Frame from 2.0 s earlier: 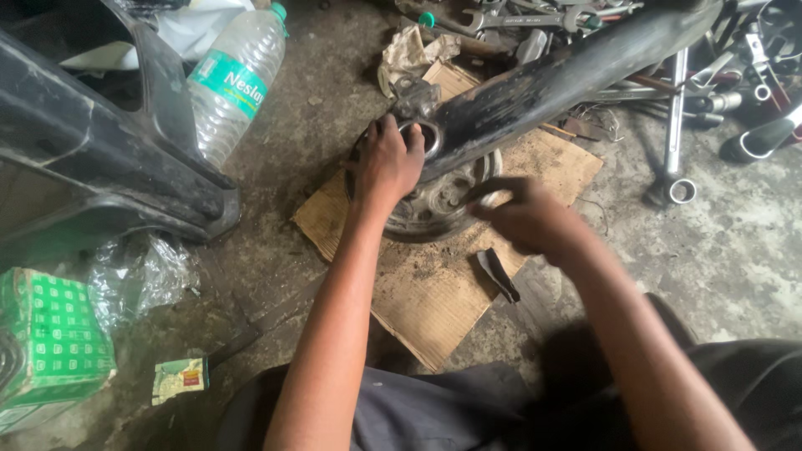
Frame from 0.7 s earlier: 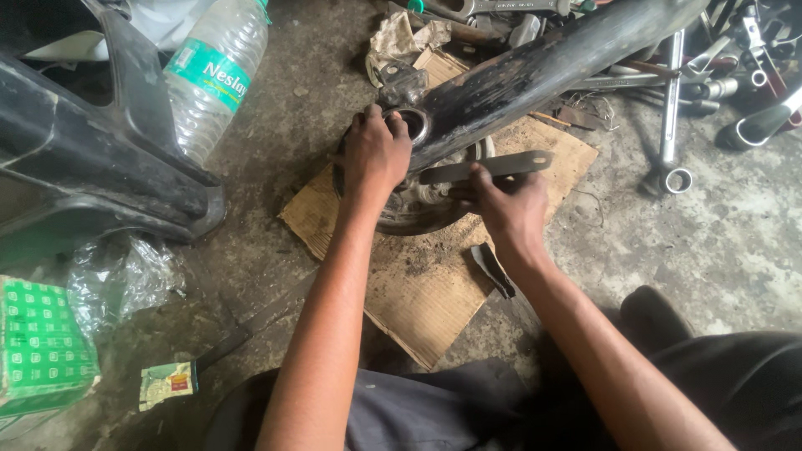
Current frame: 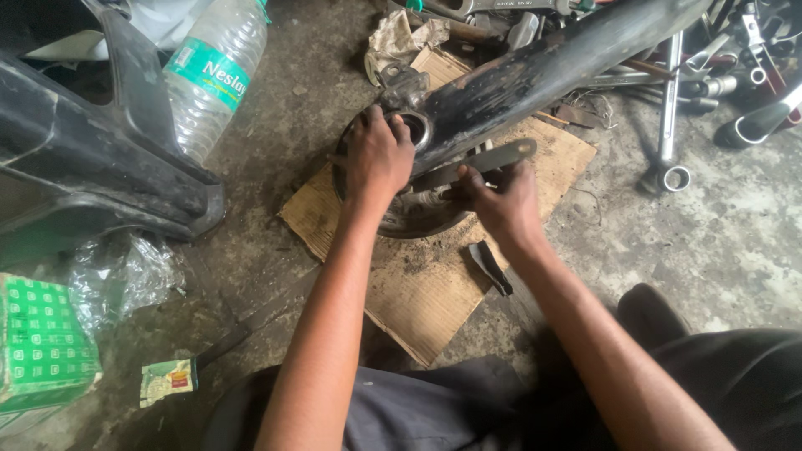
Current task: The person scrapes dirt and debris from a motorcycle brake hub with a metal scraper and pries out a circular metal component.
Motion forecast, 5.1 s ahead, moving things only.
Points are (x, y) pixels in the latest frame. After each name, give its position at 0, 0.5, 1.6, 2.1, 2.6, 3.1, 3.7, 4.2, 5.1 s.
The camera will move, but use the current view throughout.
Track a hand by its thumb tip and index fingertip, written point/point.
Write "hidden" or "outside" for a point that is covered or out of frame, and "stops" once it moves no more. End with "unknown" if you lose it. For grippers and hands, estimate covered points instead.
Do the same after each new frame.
flat metal scraper: (474, 165) (465, 168) (445, 200) (447, 202) (443, 212) (450, 202) (519, 152) (497, 156) (494, 152)
brake hub with black fork tube: (447, 150) (446, 148) (443, 145) (444, 145) (445, 147) (445, 146) (445, 144) (444, 147) (436, 138)
left hand: (396, 115)/(378, 110) (394, 114)/(382, 116) (392, 114)/(381, 116) (392, 114)/(378, 113) (393, 113)/(377, 110) (393, 115)/(379, 114) (394, 113)/(382, 115) (393, 115)/(376, 112) (378, 102)/(371, 121)
right hand: (464, 168)/(481, 163) (457, 179)/(452, 168) (452, 200)/(436, 188) (442, 199)/(435, 190) (441, 206)/(430, 195) (443, 194)/(440, 193) (483, 167)/(487, 157) (472, 166)/(487, 162) (482, 155)/(482, 144)

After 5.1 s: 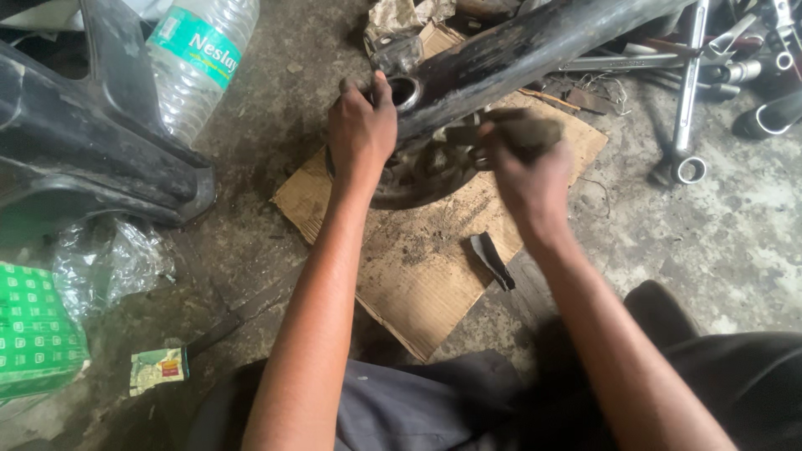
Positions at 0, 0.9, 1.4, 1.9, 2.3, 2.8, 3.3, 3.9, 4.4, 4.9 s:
flat metal scraper: (501, 133) (475, 152) (468, 154) (458, 148) (462, 161) stops
right hand: (488, 136)/(488, 124) (482, 183)/(477, 161) (487, 178)/(477, 158) (468, 171)/(460, 156) (466, 176)/(459, 159) (462, 158)/(460, 149) (475, 172)/(467, 154) (464, 176)/(462, 157) (458, 174)/(460, 163) (459, 180)/(456, 165)

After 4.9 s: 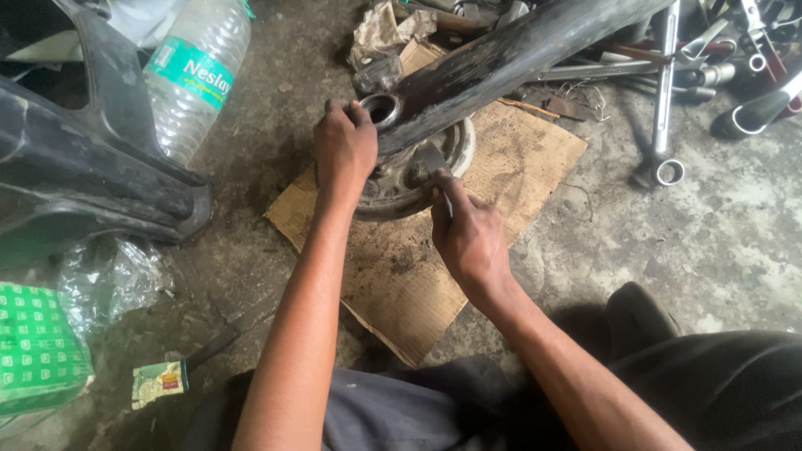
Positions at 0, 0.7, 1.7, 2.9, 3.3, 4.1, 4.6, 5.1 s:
right hand: (439, 194)/(437, 179) (436, 190)/(434, 180) (441, 186)/(433, 176) (442, 192)/(436, 176) (481, 173)/(457, 163) (445, 173)/(439, 164) (439, 176)/(435, 168) (436, 181)/(439, 172)

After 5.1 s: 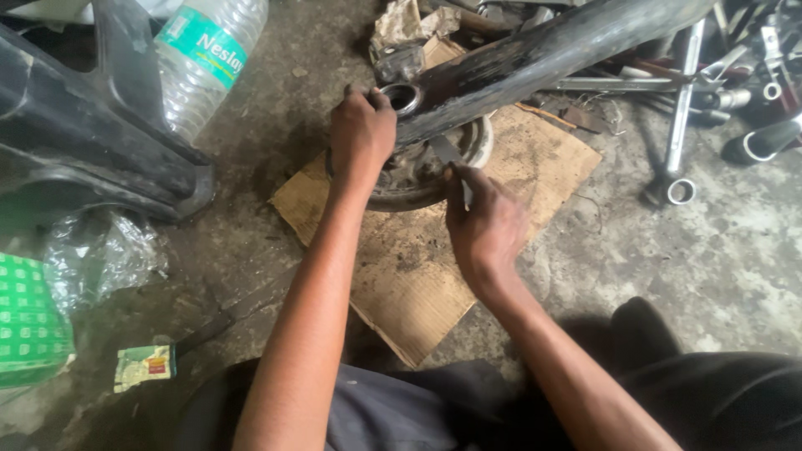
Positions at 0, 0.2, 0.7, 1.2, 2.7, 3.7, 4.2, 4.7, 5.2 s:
flat metal scraper: (454, 165) (458, 163) (467, 155) (470, 152) (460, 160) (469, 153) (467, 150) (471, 155) (477, 154)
right hand: (456, 175)/(458, 167) (459, 175)/(458, 169) (469, 162)/(463, 151) (474, 168)/(472, 159) (466, 179)/(464, 167) (471, 159)/(468, 154) (476, 161)/(472, 157) (476, 163)/(470, 152) (488, 154)/(490, 162)

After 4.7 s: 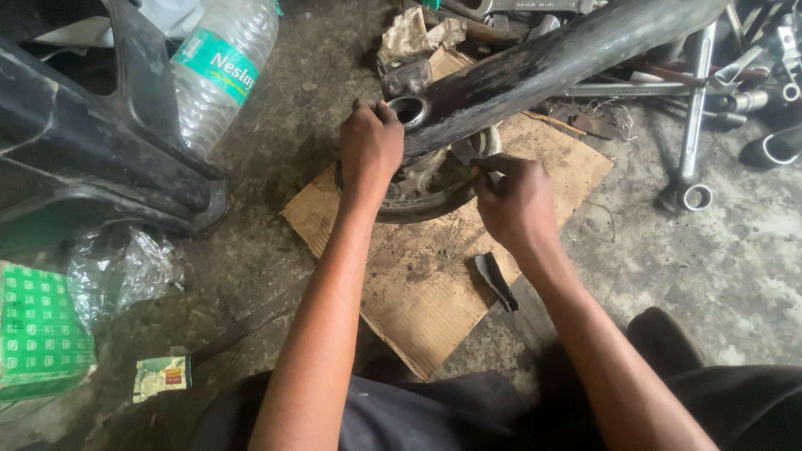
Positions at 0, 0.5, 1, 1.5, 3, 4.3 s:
flat metal scraper: (475, 163) (480, 162) (495, 159) (483, 144) (489, 153) (489, 149)
right hand: (479, 170)/(473, 160) (491, 162)/(493, 169) (520, 164)/(518, 180) (493, 150)/(480, 139) (494, 158)/(488, 154) (494, 150)/(495, 151)

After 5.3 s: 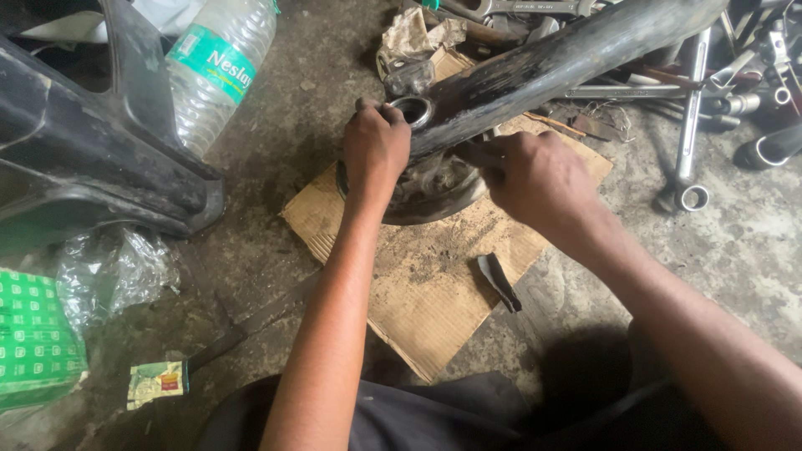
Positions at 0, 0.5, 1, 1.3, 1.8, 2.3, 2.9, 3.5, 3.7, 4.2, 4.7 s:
flat metal scraper: (482, 157) (479, 156) (479, 155) (490, 154) (484, 153) (481, 154) (493, 143) (486, 149) (486, 145) (495, 143) (478, 153)
right hand: (497, 163)/(476, 152) (486, 156)/(468, 146) (484, 157)/(458, 145) (496, 160)/(484, 151) (495, 157)/(488, 153) (485, 160)/(468, 147) (496, 144)/(502, 151) (497, 152)/(477, 150) (508, 147)/(490, 148) (509, 151)/(495, 142) (493, 153)/(481, 151)

